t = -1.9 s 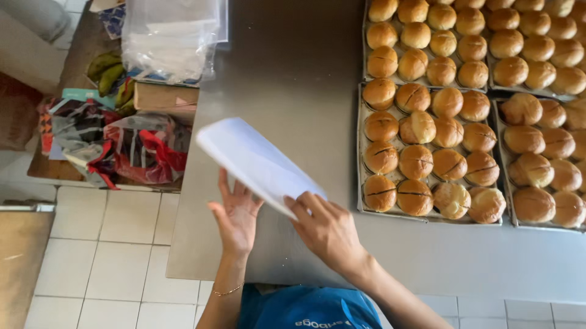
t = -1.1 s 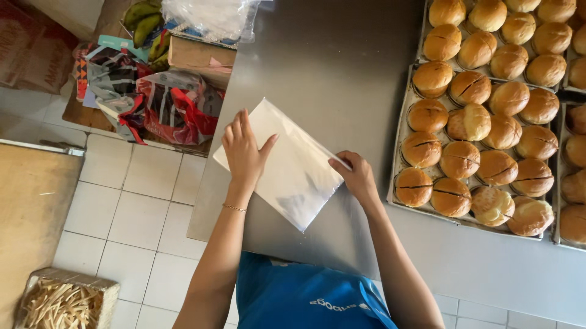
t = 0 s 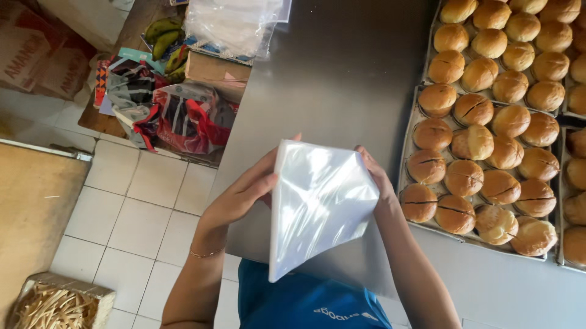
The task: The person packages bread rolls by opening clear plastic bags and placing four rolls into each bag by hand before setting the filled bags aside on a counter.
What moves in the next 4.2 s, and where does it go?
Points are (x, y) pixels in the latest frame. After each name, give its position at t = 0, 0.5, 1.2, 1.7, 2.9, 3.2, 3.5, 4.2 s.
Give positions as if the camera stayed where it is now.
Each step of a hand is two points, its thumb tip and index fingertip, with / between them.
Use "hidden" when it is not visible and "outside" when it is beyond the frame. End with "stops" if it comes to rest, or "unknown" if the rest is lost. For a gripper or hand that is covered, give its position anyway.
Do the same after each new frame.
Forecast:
stack of clear plastic bags: (319, 203) (326, 199) (318, 169) (329, 155) (353, 210) (344, 224) (337, 233) (324, 230)
clear plastic outer wrapper: (319, 203) (326, 199) (318, 169) (329, 155) (353, 210) (344, 224) (337, 233) (324, 230)
left hand: (275, 177)/(295, 141) (296, 189)/(316, 141) (285, 175)/(290, 174) (313, 190)/(309, 181) (392, 227)/(400, 202) (376, 239)/(375, 223) (370, 232)/(361, 227) (372, 221)/(358, 212)
right hand: (360, 160)/(352, 155) (353, 149)/(341, 150) (329, 219)/(342, 202) (365, 175)/(359, 187) (387, 225)/(384, 224) (381, 235)/(382, 236) (377, 242)/(381, 236) (378, 234)/(374, 236)

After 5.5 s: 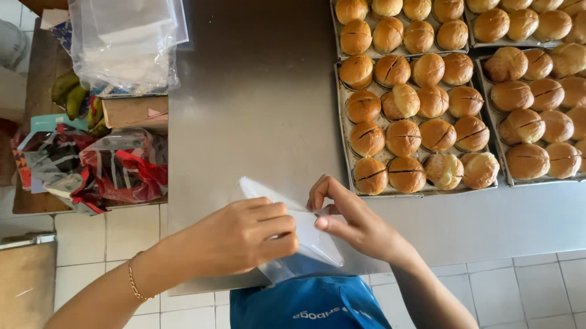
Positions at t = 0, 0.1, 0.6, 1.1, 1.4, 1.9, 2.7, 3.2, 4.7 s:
stack of clear plastic bags: (295, 233) (294, 233) (295, 232) (279, 196) (268, 185) (251, 203) (249, 214) (292, 205) (281, 162)
clear plastic outer wrapper: (295, 233) (294, 233) (297, 231) (285, 193) (274, 176) (256, 201) (252, 213) (263, 186) hidden
left hand: (289, 239)/(284, 247) (296, 250)/(282, 257) (287, 236)/(293, 245) (286, 209)/(258, 202) (291, 228)/(243, 216) (305, 178)/(297, 140) (191, 185)/(199, 200) (220, 150)/(219, 168) (296, 216)/(291, 180)
right hand: (317, 225)/(316, 215) (303, 237)/(320, 211) (321, 216)/(313, 198) (321, 191)/(310, 196) (291, 199)/(294, 176) (295, 188)/(311, 180) (296, 233)/(291, 236) (345, 230)/(338, 242) (407, 227)/(393, 228)

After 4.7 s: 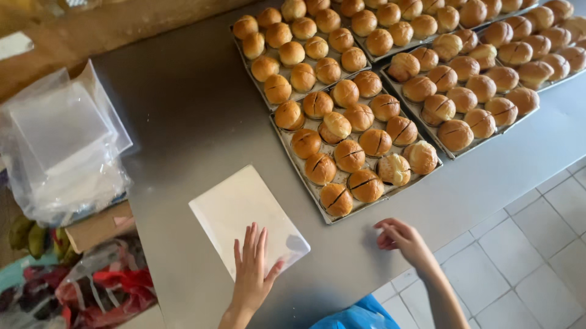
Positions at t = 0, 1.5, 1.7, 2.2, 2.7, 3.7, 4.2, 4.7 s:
stack of clear plastic bags: (249, 222) (252, 180) stops
single clear plastic bag: hidden hidden hidden hidden hidden (251, 187) (256, 191) (269, 189)
metal tray of bread rolls: (394, 16) outside outside outside (394, 14) stops
left hand: (284, 265)/(266, 233) (265, 94)/(259, 92) (271, 92)/(261, 85) (273, 94)/(264, 87) (261, 98)/(254, 89) (272, 242)/(278, 222) (276, 222)/(269, 234) (273, 233)/(272, 242)
right hand: (385, 229)/(376, 234) (422, 47)/(417, 45) (411, 50)/(410, 48) (420, 49)/(423, 56) (534, 82)/(525, 73) (330, 270)/(323, 270) (296, 260)/(292, 260) (293, 257)/(278, 233)

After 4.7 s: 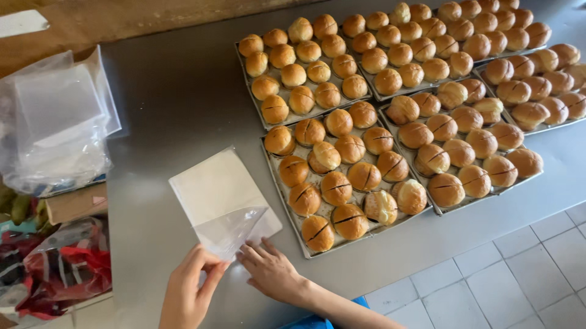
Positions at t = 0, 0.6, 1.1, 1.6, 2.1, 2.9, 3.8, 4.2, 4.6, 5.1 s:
single clear plastic bag: (229, 219) (323, 227) (298, 233) (274, 186) (308, 179) (362, 254) (288, 196) (307, 187) (366, 207) (399, 197)
golden bread roll: (410, 196) (410, 196) (410, 196) (410, 196) (410, 196) (410, 196) (412, 204) (413, 211) (355, 211) (362, 183)
left hand: (221, 268)/(219, 276) (262, 249)/(233, 247) unknown
right hand: (250, 287)/(240, 259) (383, 208)/(371, 197) (362, 222)/(339, 182) (344, 216)/(321, 213) (346, 167)/(293, 178) (326, 258)/(323, 245) (410, 220)/(420, 193) (410, 226)/(429, 198) (369, 235)/(359, 181) (356, 203)/(396, 156)

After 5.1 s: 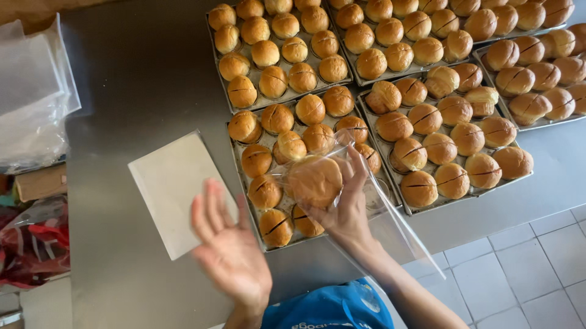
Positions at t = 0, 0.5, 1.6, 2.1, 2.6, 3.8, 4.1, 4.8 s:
single clear plastic bag: (348, 201) (327, 215) (285, 165) (325, 183) (295, 194) (368, 215) (363, 225) (366, 215)
golden bread roll: (315, 181) (301, 191) (250, 154) (283, 185) (249, 215) (323, 254) (310, 251) (332, 241)
golden bread roll: (418, 189) (418, 189) (440, 195) (343, 203) (306, 191) (332, 213) (325, 218) (331, 199)
left hand: (200, 263)/(211, 203) (313, 200)/(281, 170) (243, 148)/(233, 149) (291, 186)/(249, 167) (275, 229)/(206, 207) (329, 243)/(287, 151) (287, 158)/(320, 145) (341, 233)/(293, 162)
right hand: (297, 205)/(347, 156) (303, 224)/(323, 179) (411, 211)/(458, 188) (333, 230)/(362, 186) (318, 220)/(330, 193) (346, 255)/(339, 186) (337, 255)/(340, 183) (344, 227)/(350, 183)

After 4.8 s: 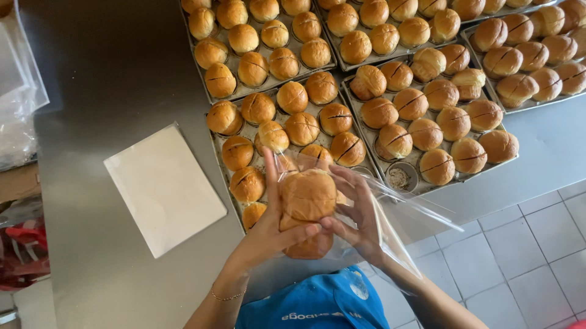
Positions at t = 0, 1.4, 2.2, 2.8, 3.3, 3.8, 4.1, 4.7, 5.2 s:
single clear plastic bag: (343, 210) (319, 171) (297, 164) (268, 170) (228, 157) (238, 153) (248, 148) (279, 161) (285, 184)
golden bread roll: (307, 239) (281, 198) (252, 160) (235, 160) (174, 158) (186, 154) (196, 149) (215, 176) (213, 195)
golden bread roll: (308, 195) (274, 161) (281, 130) (269, 133) (192, 123) (202, 120) (214, 115) (242, 134) (250, 147)
golden bread roll: (437, 166) (439, 176) (300, 187) (269, 191) (219, 173) (227, 170) (238, 164) (273, 195) (276, 223)
golden bread roll: (329, 197) (329, 197) (329, 197) (329, 197) (329, 197) (336, 204) (343, 199) (331, 178) (333, 196)
left hand: (317, 230)/(267, 157) (271, 185)/(250, 140) (230, 173)/(259, 146) (265, 191)/(244, 171) (199, 161)/(177, 153) (204, 158)/(196, 145) (213, 150)/(196, 139) (261, 198)/(224, 173) (254, 256)/(239, 206)
right hand: (322, 224)/(328, 177) (418, 182)/(457, 169) (285, 217)/(315, 169) (267, 217)/(277, 170) (344, 217)/(341, 183) (331, 230)/(341, 191) (333, 219)/(354, 186) (316, 213)/(350, 177) (340, 249)/(373, 201)

